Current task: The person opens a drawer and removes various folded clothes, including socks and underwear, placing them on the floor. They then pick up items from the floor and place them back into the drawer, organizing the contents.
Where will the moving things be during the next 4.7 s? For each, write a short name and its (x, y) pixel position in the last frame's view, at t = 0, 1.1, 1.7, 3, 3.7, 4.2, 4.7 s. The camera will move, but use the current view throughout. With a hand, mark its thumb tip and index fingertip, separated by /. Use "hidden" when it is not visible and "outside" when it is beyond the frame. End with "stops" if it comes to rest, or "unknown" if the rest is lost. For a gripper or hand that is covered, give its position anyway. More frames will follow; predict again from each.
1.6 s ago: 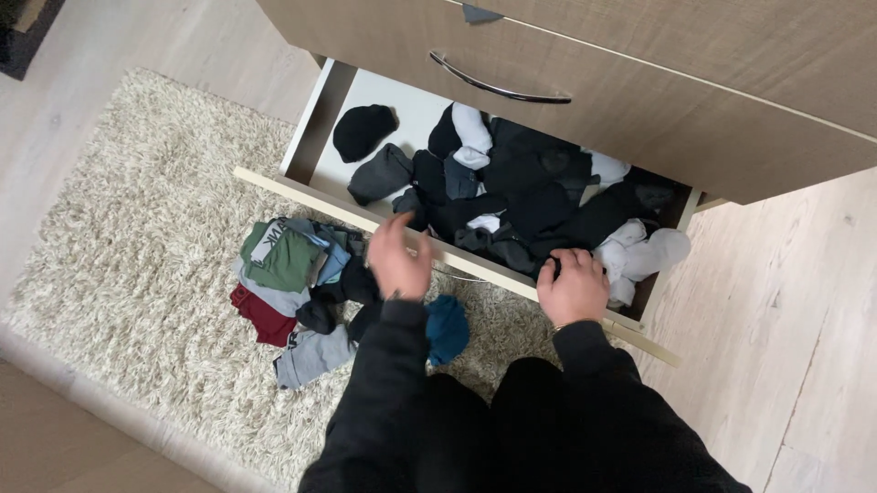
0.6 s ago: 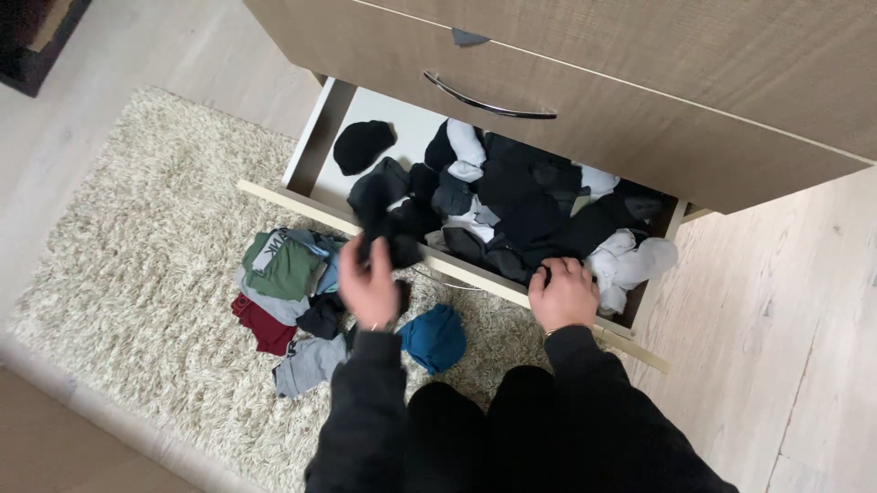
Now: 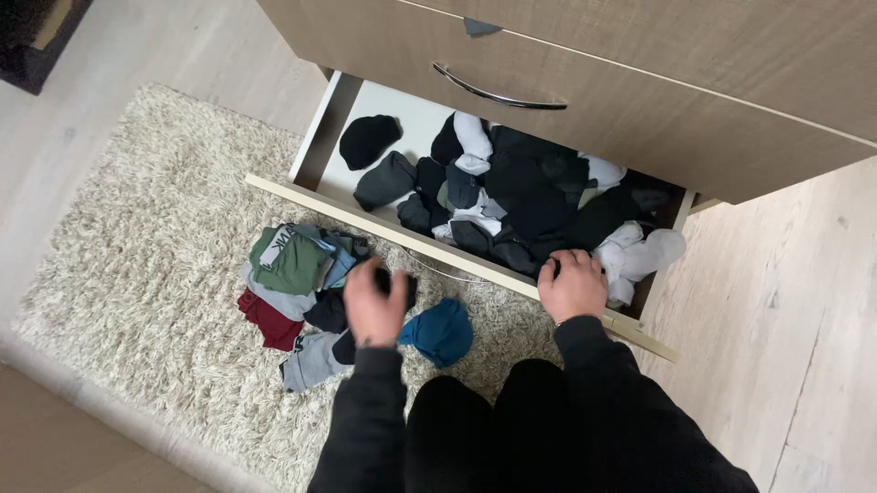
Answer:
long charcoal socks: (473, 237) (494, 221) (325, 302) (354, 332) stops
small white sock: (477, 219) (477, 219) (477, 219) (490, 228) (374, 297) (436, 295) (436, 295)
left hand: (399, 271)/(377, 259) (479, 229)/(473, 214) (325, 315)/(316, 310) (478, 230)/(477, 221) (367, 308)/(330, 289) (431, 215)/(419, 197) (428, 220)/(424, 209)
right hand: (550, 262)/(554, 258) (552, 264)/(560, 253) (535, 262)/(546, 252) (507, 260)/(514, 254) stops

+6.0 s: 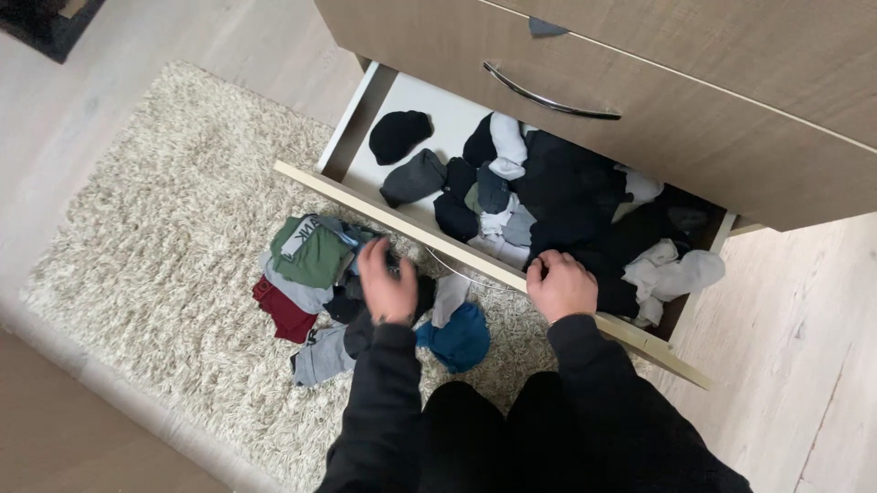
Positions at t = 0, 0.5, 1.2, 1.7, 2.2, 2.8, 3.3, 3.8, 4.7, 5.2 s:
blue-gray folded socks: (492, 189) (493, 186) (446, 195) (360, 279) (375, 294) stops
navy folded socks: (569, 227) (569, 227) (569, 227) (569, 227) (569, 227) (563, 238) (515, 265) (355, 313) (347, 309) (347, 309)
left hand: (403, 260)/(385, 240) (507, 196)/(477, 193) (442, 214)/(429, 208) (361, 300)/(343, 297) (458, 265)/(443, 252) (502, 299)/(494, 285) (488, 297)/(489, 291) (377, 314)/(358, 331) (392, 313)/(372, 302) (484, 316)/(473, 299)
right hand: (537, 262)/(542, 261) (539, 266)/(545, 265) (538, 265)/(545, 263) (536, 267)/(540, 262) (585, 236)/(604, 215) (574, 225)/(605, 206) (514, 280)/(555, 262) (466, 335)/(468, 315) (609, 264)/(622, 248) (574, 277)/(583, 252)

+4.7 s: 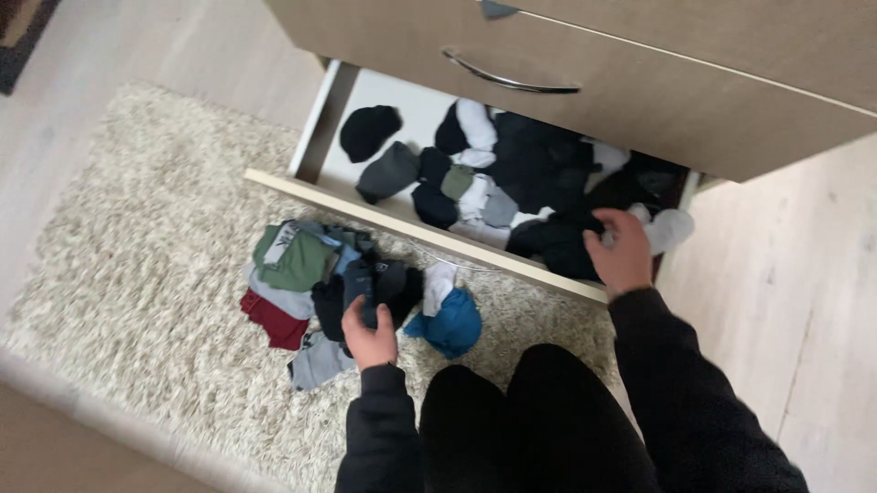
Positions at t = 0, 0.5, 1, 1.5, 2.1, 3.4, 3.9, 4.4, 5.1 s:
black folded socks: (562, 240) (558, 237) (580, 210) (447, 273) (311, 329) (310, 356) stops
black sock bundle: hidden hidden (562, 252) (562, 252) (562, 252) (462, 273) (326, 317) (392, 393) (392, 393)
black rolled socks: (612, 194) (612, 194) (612, 194) (612, 194) (612, 194) (612, 194) (612, 194) (612, 194) (587, 225)
left hand: (381, 307)/(360, 299) (473, 298)/(460, 282) (464, 294)/(456, 280) (454, 288)/(423, 268) (330, 339)/(310, 344) (469, 277)/(458, 260) (330, 308)/(323, 319) (407, 310)/(389, 316) (444, 305)/(437, 297)
right hand: (589, 232)/(599, 215) (556, 250)/(562, 225) (600, 215)/(605, 195) (464, 294)/(461, 265) (561, 240)/(567, 224) (482, 300)/(481, 255) (525, 265)/(523, 245) (611, 218)/(627, 197) (595, 233)/(608, 209)

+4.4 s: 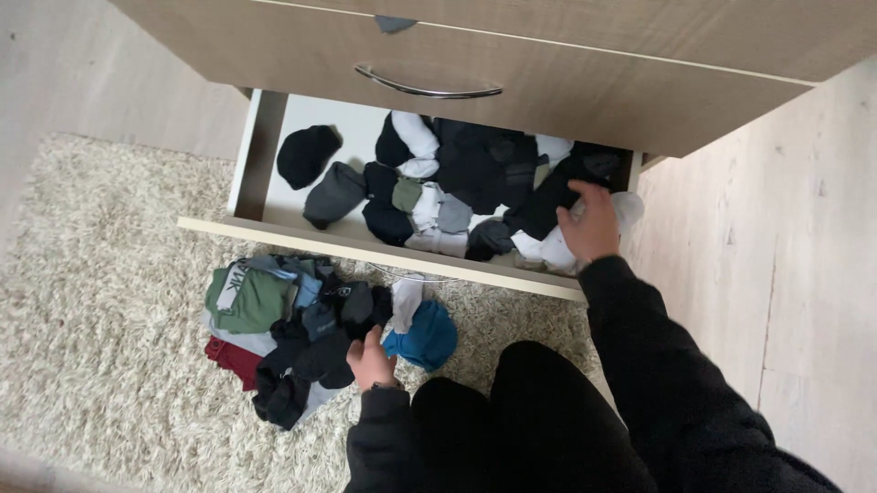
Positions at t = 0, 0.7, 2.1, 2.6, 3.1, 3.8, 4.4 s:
black rolled socks: (544, 203) (536, 221) (380, 278) stops
white folded socks: (626, 210) (626, 210) (626, 210) (614, 230) (627, 234) (451, 300) (448, 302)
white folded socks: (568, 249) (568, 249) (568, 249) (568, 249) (568, 249) (559, 242) (515, 238)
left hand: (374, 330)/(359, 337) (407, 321)/(401, 314) (382, 338)/(384, 331) (407, 327)/(409, 319) (454, 317)/(455, 308) (434, 306)/(434, 301) (436, 307)/(440, 301)
right hand: (559, 210)/(571, 187) (547, 226)/(555, 201) (435, 317)/(429, 300) (616, 236)/(622, 201) (624, 232)/(626, 221) (544, 247)/(556, 225) (526, 238)/(539, 219)

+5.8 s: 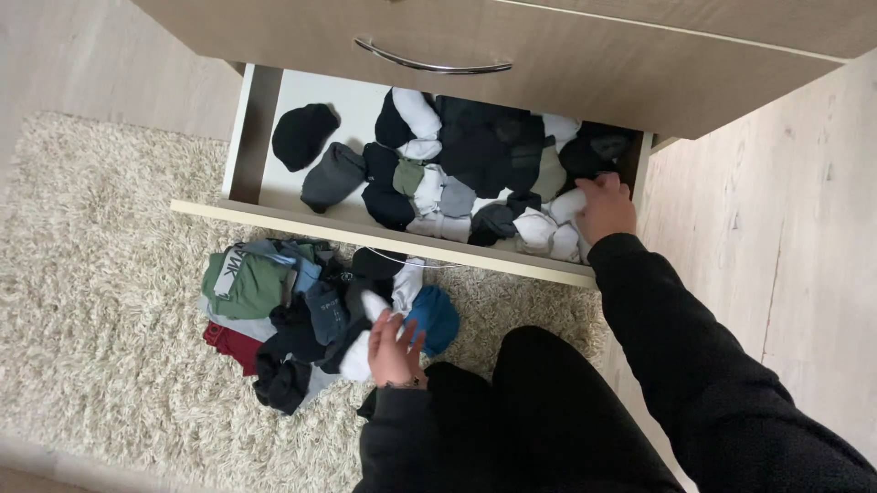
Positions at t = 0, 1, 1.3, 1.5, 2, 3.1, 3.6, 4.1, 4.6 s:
white folded socks: (377, 310) (392, 323) hidden hidden hidden hidden hidden hidden hidden
white rolled socks: (567, 205) (408, 293) (377, 299) (377, 299) (377, 299) hidden hidden hidden hidden
crumpled white socks: (536, 229) (536, 229) (536, 229) (534, 228) (529, 228) (361, 301) stops
loose white socks: (570, 244) (570, 244) (570, 244) (570, 244) (570, 244) (570, 244) (562, 233) (567, 239) (559, 228)
left hand: (391, 321)/(384, 313) (331, 336)/(334, 327) (333, 339)/(334, 330) (357, 324)/(358, 315) (412, 293)/(415, 287) (357, 313)/(349, 307) (401, 316)/(394, 307) (422, 305)/(421, 299) (403, 310)/(403, 303)
right hand: (582, 215)/(579, 185) (427, 300)/(430, 296) (441, 278)/(438, 267) (511, 210)/(511, 200) (529, 234)/(541, 206) (519, 234)/(520, 222) (553, 237)/(565, 228) (574, 234)/(575, 213) (573, 226)/(578, 221)

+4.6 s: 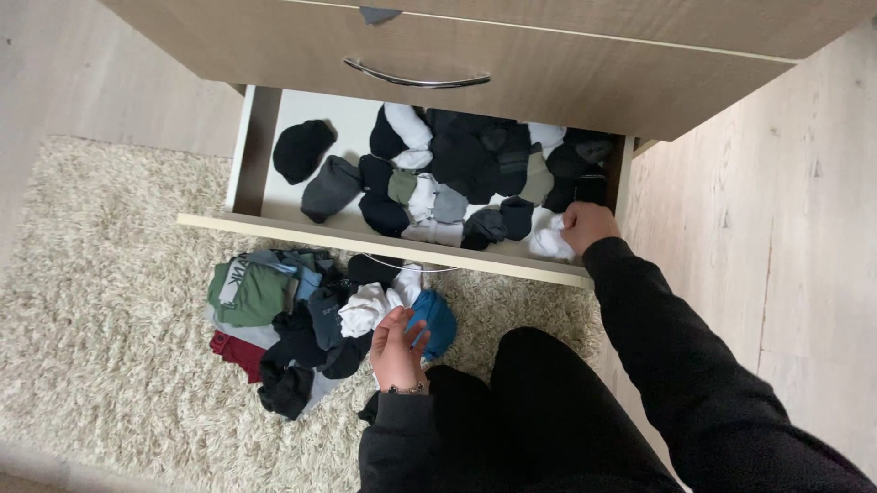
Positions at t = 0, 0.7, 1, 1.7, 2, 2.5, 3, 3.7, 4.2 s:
loose white socks: (551, 234) (382, 305) (420, 292) stops
black folded socks: (465, 167) (465, 167) (465, 167) (442, 160) (395, 254) (305, 351) (266, 378) stops
charcoal folded socks: hidden hidden hidden hidden (458, 176) (458, 176) (458, 176) (453, 166) (439, 191)
left hand: (399, 318)/(400, 311) (399, 332)/(402, 322) (407, 323)/(409, 315) (402, 310)/(404, 302) (422, 294)/(395, 276) (346, 323)/(314, 329) (390, 309)/(375, 299) (417, 296)/(410, 286) (427, 296)/(407, 283)
right hand: (566, 232)/(571, 227) (401, 294)/(410, 280) (461, 205)/(464, 186) (473, 187)/(467, 148) (425, 278)/(432, 229) (419, 316)/(412, 282) (466, 191)/(459, 162) (471, 146)/(465, 139) (468, 186)/(448, 164)

